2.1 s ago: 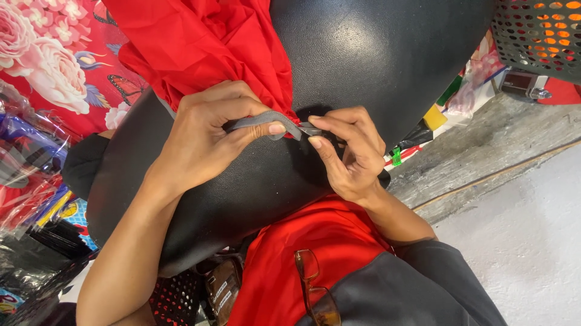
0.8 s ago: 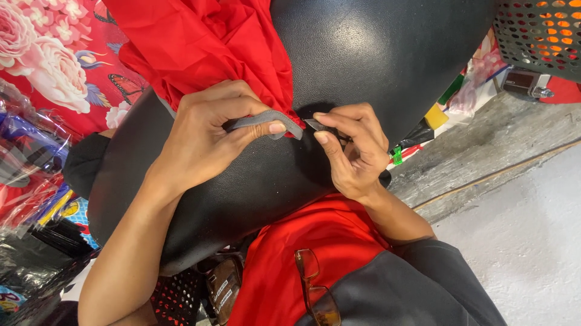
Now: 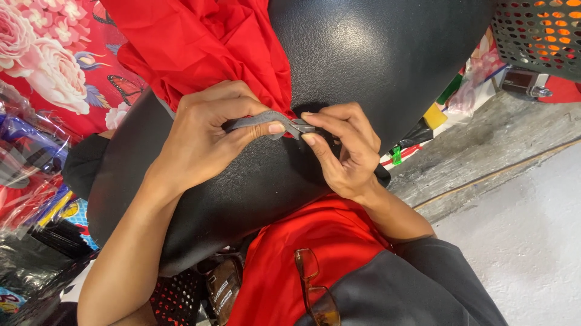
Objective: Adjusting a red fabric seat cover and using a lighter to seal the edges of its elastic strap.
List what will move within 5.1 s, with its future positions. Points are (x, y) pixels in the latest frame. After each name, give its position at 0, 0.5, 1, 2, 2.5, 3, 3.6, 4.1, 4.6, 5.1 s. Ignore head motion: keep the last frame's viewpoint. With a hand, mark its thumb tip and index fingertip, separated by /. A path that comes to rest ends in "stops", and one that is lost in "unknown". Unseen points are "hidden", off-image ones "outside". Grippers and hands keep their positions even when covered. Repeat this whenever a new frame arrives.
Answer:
small black thread snips: (314, 129) (314, 130) (319, 131) (321, 132) (310, 134) (307, 133) (305, 133) (303, 135) stops
left hand: (282, 131)/(280, 125) (282, 131)/(280, 127) (283, 131)/(280, 127) (283, 130)/(282, 125) (283, 129)/(280, 127) (278, 121)/(267, 137) (274, 117)/(260, 137) (275, 124)/(269, 141) (275, 123)/(265, 143) (276, 123)/(261, 141)
right hand: (308, 132)/(310, 116) (310, 130)/(310, 116) (315, 132)/(315, 119) (315, 136)/(317, 121) (307, 137)/(307, 122) (303, 134)/(303, 119) (301, 136)/(300, 120) (301, 137)/(297, 122) stops

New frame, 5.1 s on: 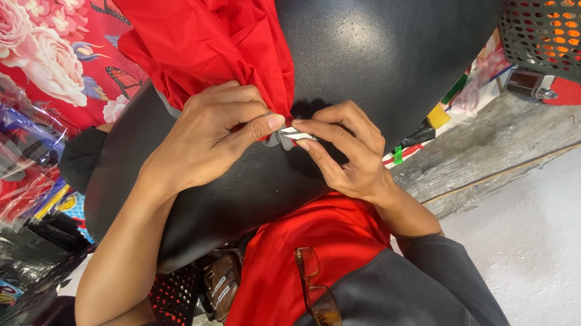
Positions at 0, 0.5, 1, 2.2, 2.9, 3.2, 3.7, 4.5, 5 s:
small black thread snips: (304, 135) (304, 135) (303, 135) (306, 131) (322, 126) (310, 131) stops
right hand: (302, 135)/(298, 123) (301, 135)/(297, 121) (301, 136)/(295, 122) (295, 135)/(290, 120) (310, 130)/(309, 117) (302, 134)/(301, 118) stops

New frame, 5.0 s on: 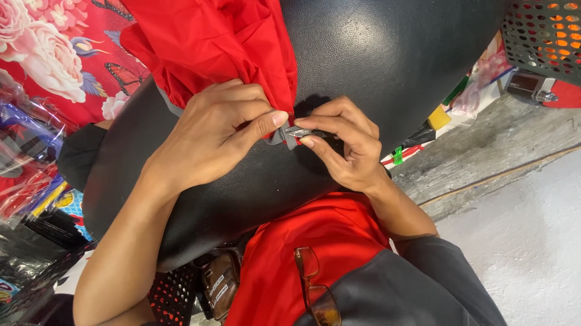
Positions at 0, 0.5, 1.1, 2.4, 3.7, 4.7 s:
red fabric seat cover with grey elastic edge: (224, 53) (225, 51) (225, 52) (226, 52) (242, 101) hidden
small black thread snips: (310, 132) (311, 132) (308, 134) (348, 130) (355, 144) (321, 133)
left hand: (283, 117)/(264, 140) (283, 122)/(272, 140) (282, 121)/(272, 140) (281, 126)/(280, 139) (260, 208)/(262, 186) unknown
right hand: (303, 136)/(301, 121) (307, 135)/(305, 120) (306, 135)/(302, 121) (309, 145)/(323, 107) (345, 152)/(348, 164) (312, 147)/(305, 160)

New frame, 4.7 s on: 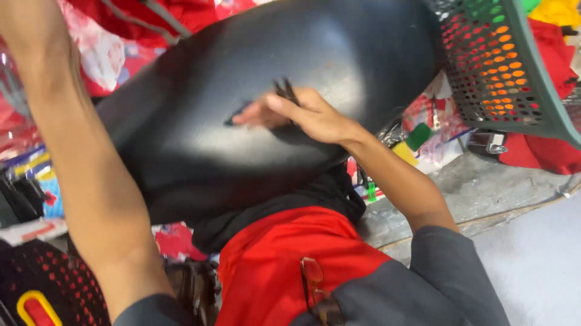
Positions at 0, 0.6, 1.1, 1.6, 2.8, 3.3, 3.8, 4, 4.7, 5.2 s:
red fabric seat cover with grey elastic edge: hidden hidden (235, 7) (238, 12) (258, 33) (249, 16) (226, 12) (244, 19) (224, 10) (195, 21)
small black thread snips: (286, 93) (374, 84) (453, 142) (408, 123) stops
right hand: (276, 98)/(270, 117) (352, 83)/(338, 85) (445, 147)/(440, 150) (412, 131)/(412, 123) (481, 83)/(480, 102) (427, 148)/(417, 144) (403, 156)/(411, 146) (407, 150)/(418, 145) (370, 181)/(372, 178) (364, 191)/(374, 188)

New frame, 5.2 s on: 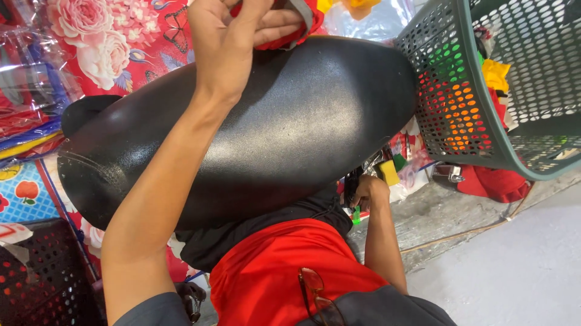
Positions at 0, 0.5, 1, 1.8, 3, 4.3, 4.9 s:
red fabric seat cover with grey elastic edge: (292, 23) (285, 23) (292, 21) (293, 48) (313, 39) (310, 49) (308, 41)
green lighter: (357, 215) (374, 197) (394, 179) (394, 170) (339, 127) (333, 134) (342, 152)
left hand: outside outside outside (300, 36)/(301, 45) (343, 86)/(352, 74) (340, 100)/(352, 91) (339, 90)/(346, 81)
right hand: (352, 209)/(361, 207) (375, 186)/(379, 183) (390, 187)/(385, 180) (376, 174)/(387, 173) (355, 106)/(339, 127) (349, 113)/(333, 136) (333, 139)/(349, 115)

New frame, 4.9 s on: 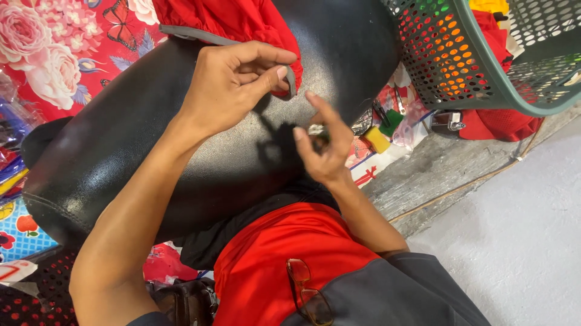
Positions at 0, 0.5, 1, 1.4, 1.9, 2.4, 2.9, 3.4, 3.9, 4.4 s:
red fabric seat cover with grey elastic edge: (234, 22) (236, 18) (235, 15) (250, 38) (248, 54) (246, 63) (247, 67) (247, 72) stops
green lighter: (318, 133) (301, 129) (316, 109) (317, 126) (310, 140) (306, 143) (308, 141) (299, 143) (292, 135) (293, 139)
left hand: (287, 73)/(293, 59) (285, 70)/(291, 54) (284, 67)/(290, 48) (292, 84)/(277, 84) (290, 141)/(274, 140) (280, 141)/(279, 135) (281, 146)/(277, 147) (279, 149)/(274, 151) stops
right hand: (298, 127)/(310, 96) (276, 128)/(298, 89) (294, 89)/(296, 80) (296, 125)/(301, 130) (292, 149)/(304, 152) (283, 151)/(283, 149) (316, 126)/(304, 148) (303, 130)/(293, 152) (298, 121)/(288, 144) (299, 125)/(291, 148)

